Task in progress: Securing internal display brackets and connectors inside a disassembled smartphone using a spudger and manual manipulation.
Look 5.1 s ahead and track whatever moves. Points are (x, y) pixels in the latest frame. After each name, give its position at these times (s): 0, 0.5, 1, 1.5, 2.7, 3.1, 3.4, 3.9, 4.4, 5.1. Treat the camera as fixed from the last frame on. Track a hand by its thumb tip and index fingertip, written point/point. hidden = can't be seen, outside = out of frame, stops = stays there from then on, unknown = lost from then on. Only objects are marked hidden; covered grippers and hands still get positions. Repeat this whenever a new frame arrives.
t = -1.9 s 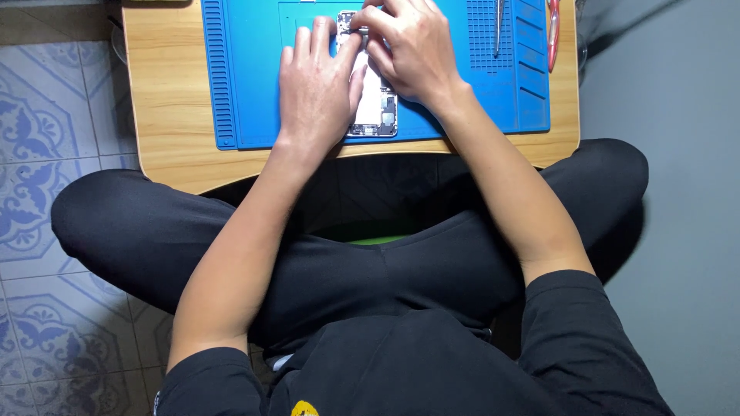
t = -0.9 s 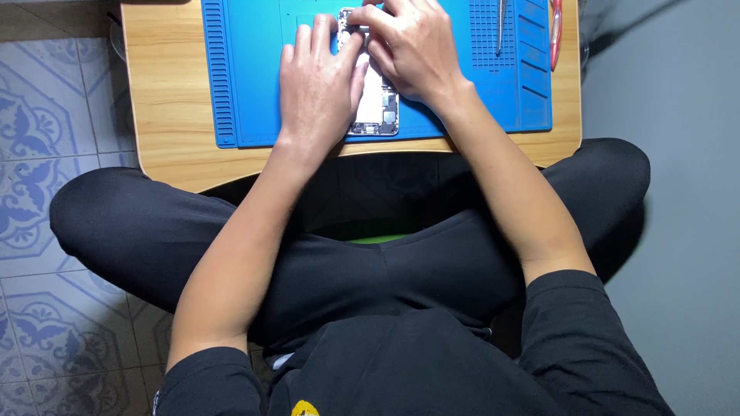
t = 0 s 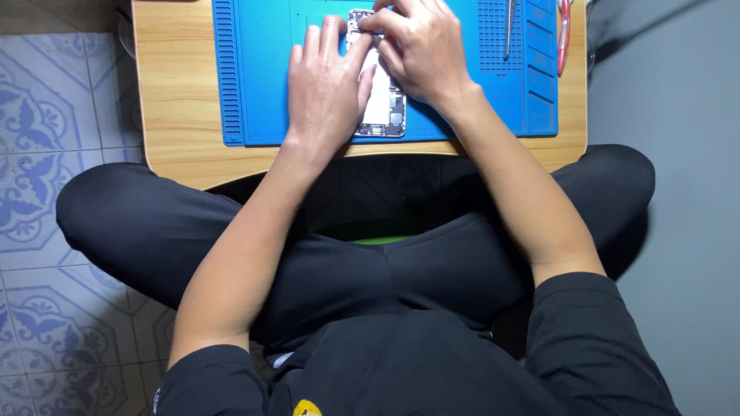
metal tweezers: (510, 25) (510, 25) (510, 25) (510, 25) (510, 25) (510, 25) hidden hidden hidden outside
left hand: (372, 62)/(363, 39) (372, 62)/(364, 37) (373, 63)/(365, 36) (371, 63)/(364, 38) (372, 58)/(354, 26) (369, 52)/(357, 27) (370, 55)/(360, 32) (368, 54)/(359, 28) stops
right hand: (381, 33)/(367, 24) (382, 33)/(367, 22) (381, 29)/(373, 20) (378, 26)/(376, 20) (376, 37)/(361, 23) (392, 22)/outside unknown

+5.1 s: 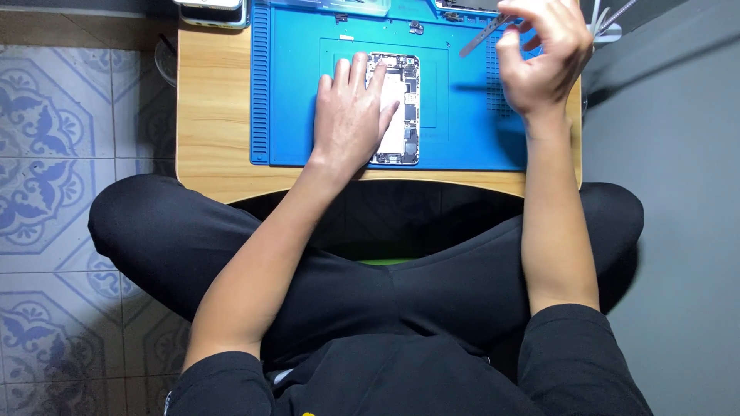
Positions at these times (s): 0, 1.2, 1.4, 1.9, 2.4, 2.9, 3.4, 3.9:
metal tweezers: (486, 32) (477, 47) (460, 25) (386, 7) (388, 11) (396, 12) (470, 90) (455, 99)
left hand: (398, 101)/(381, 61) (397, 109)/(376, 71) (397, 110)/(377, 71) (396, 109)/(375, 75) (397, 109)/(377, 74) (396, 107)/(378, 74) (399, 73)/(401, 88) (401, 82)/(402, 96)
right hand: (508, 29)/(498, 11) (450, 54)/(454, 60) (427, 15)/(418, 28) (363, 5)/(364, 17) (362, 11)/(363, 25) (371, 9)/(368, 22) (444, 83)/(443, 82) (422, 97)/(429, 90)

